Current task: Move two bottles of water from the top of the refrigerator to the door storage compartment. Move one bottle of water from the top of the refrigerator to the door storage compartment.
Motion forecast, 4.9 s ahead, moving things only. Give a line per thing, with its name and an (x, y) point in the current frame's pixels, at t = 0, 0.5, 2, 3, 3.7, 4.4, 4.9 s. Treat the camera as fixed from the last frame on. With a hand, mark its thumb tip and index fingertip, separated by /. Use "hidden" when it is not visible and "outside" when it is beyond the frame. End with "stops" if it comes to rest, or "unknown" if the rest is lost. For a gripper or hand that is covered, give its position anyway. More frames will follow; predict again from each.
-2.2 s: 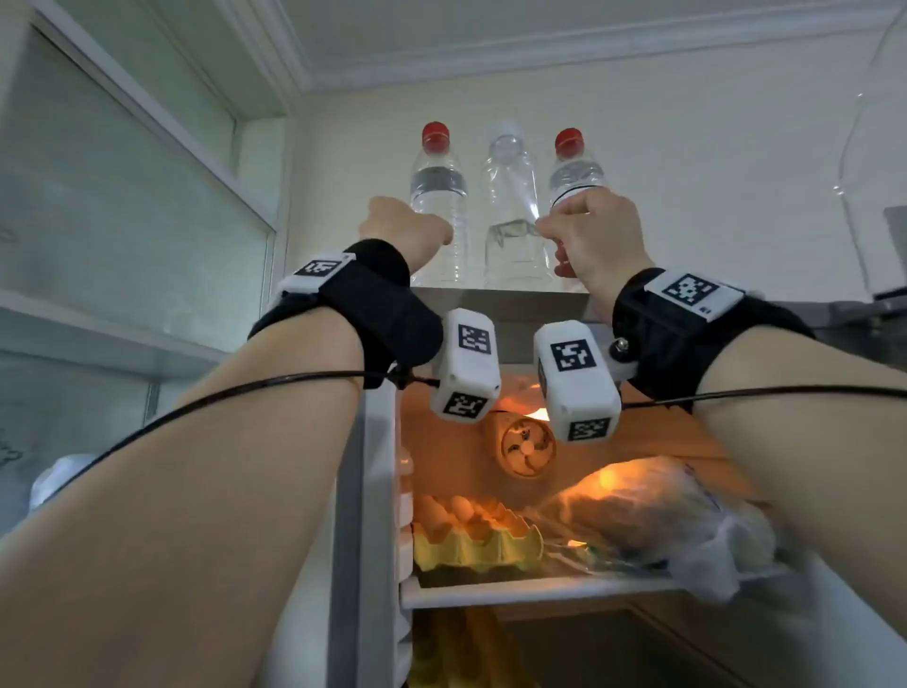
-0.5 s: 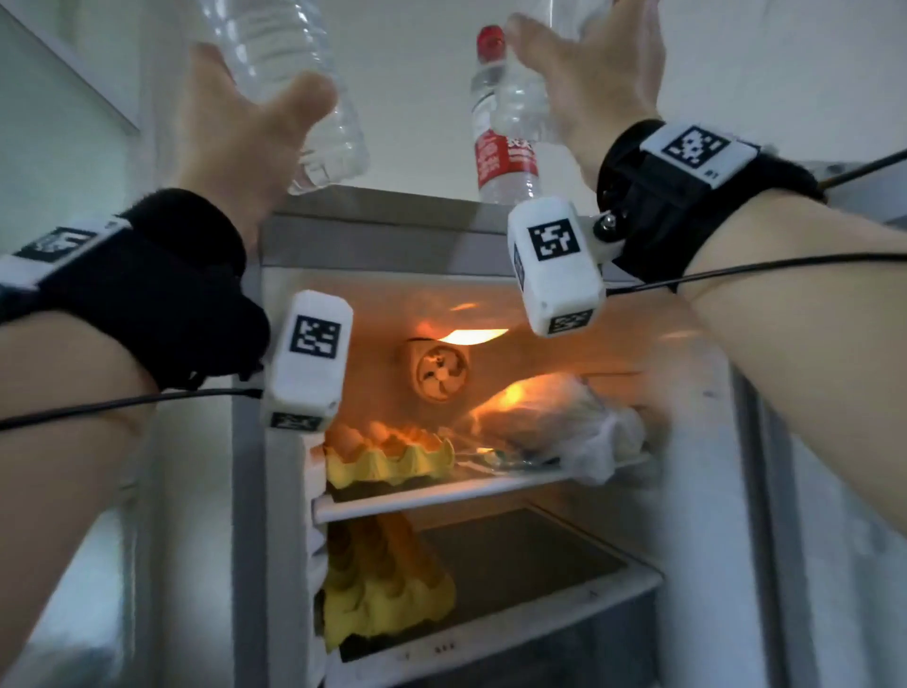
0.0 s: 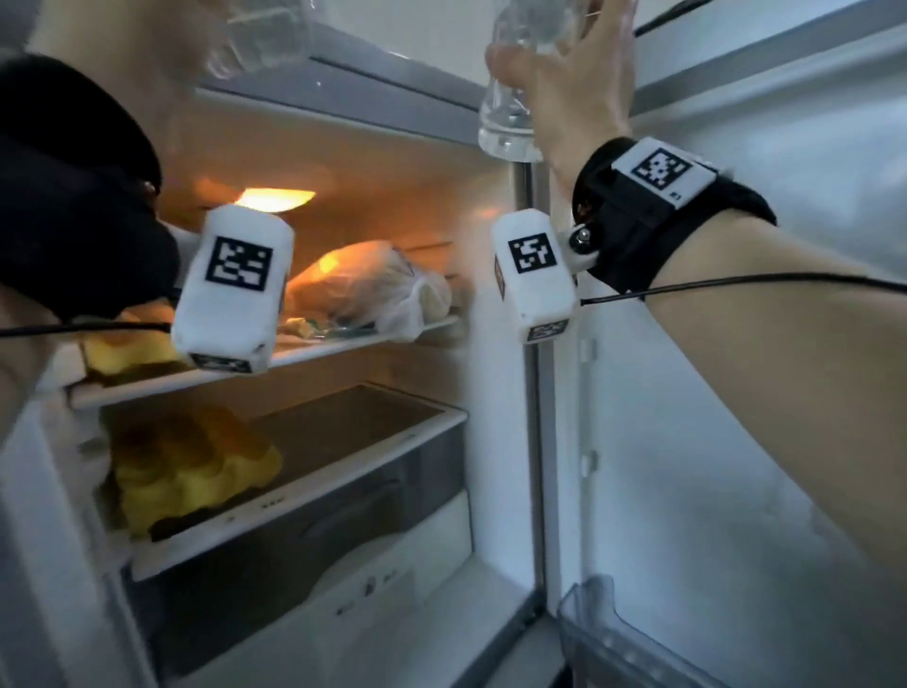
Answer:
unlabeled clear water bottle with red cap: (194, 11) (437, 250) (610, 579) (598, 579) (615, 589) stops
clear water bottle with white cap: (527, 64) (595, 258) (683, 543) (666, 604) (676, 614) stops
right hand: (493, 48)/outside (568, 312)/(624, 276) (639, 585)/(688, 556) (647, 656)/(670, 608) (695, 553)/(683, 537) (459, 145)/(441, 134) outside

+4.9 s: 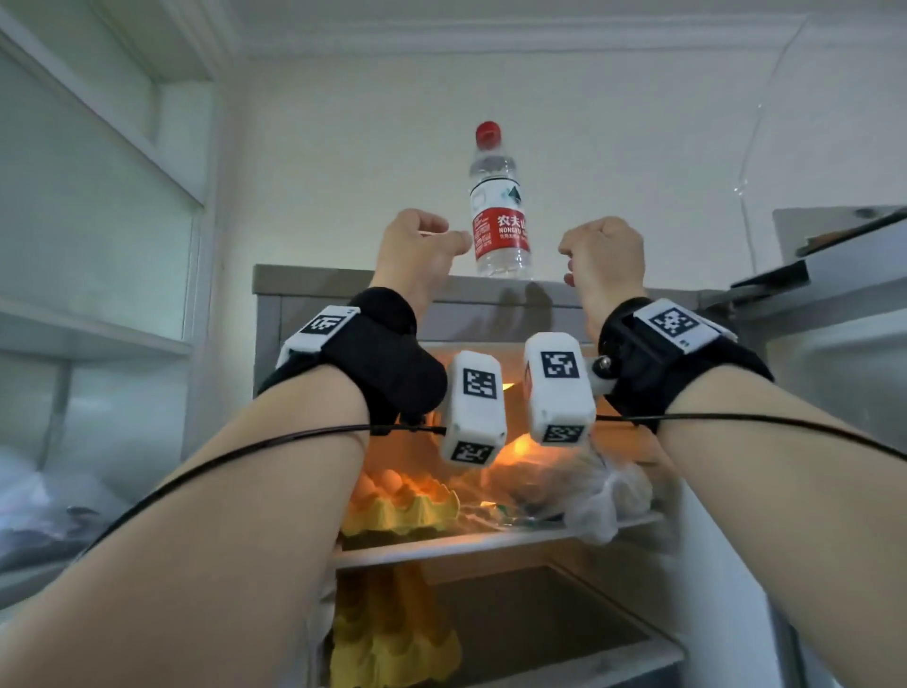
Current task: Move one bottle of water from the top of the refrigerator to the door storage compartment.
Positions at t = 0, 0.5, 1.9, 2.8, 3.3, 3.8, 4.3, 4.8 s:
water bottle with red and white label: (497, 207) (499, 211) (799, 479) outside outside outside outside outside
left hand: (475, 233)/(454, 226) (496, 227)/(478, 225) (803, 531)/(771, 476) outside outside outside outside outside
right hand: (560, 245)/(559, 241) (521, 216)/(525, 225) (832, 568)/(852, 474) outside outside outside outside outside

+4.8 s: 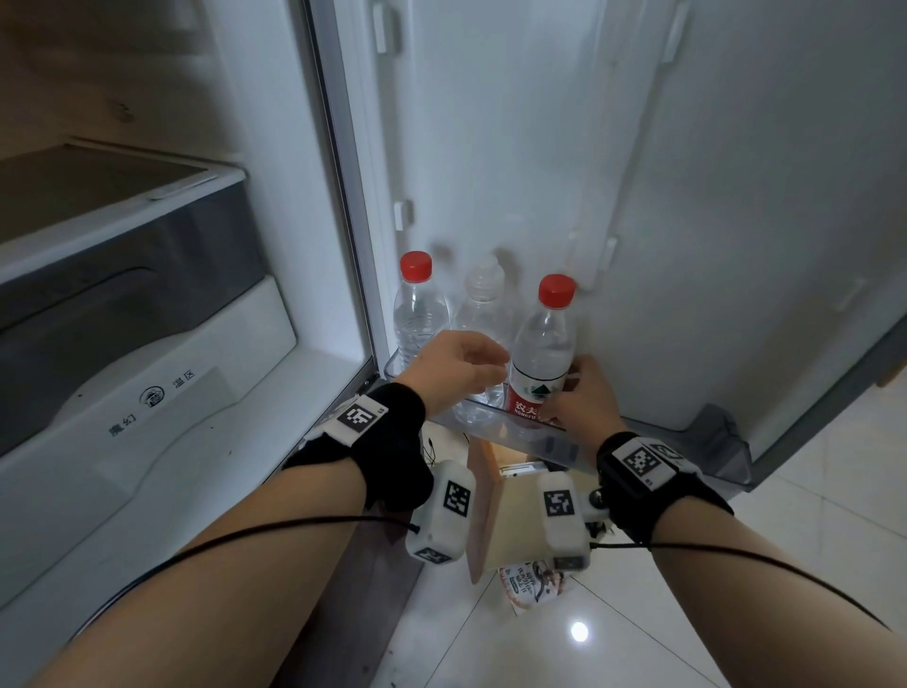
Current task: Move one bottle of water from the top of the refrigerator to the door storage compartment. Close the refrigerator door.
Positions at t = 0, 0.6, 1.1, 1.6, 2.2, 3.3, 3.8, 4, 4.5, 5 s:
water bottle with red and white label: (541, 357) (547, 406) (547, 406) (547, 406) (547, 406) hidden hidden hidden hidden hidden
refrigerator door: (624, 142) (624, 142) (624, 142) (624, 142) (624, 142) (624, 142) outside (232, 14) (106, 15) (47, 7)
left hand: (502, 375)/(509, 361) (436, 387)/(443, 375) (450, 457)/(462, 446) (482, 630)/(475, 603) outside unknown
right hand: (531, 404)/(555, 371) (546, 404)/(538, 387) (530, 412)/(527, 404) (517, 460)/(501, 438) (463, 678)/(449, 604) unknown

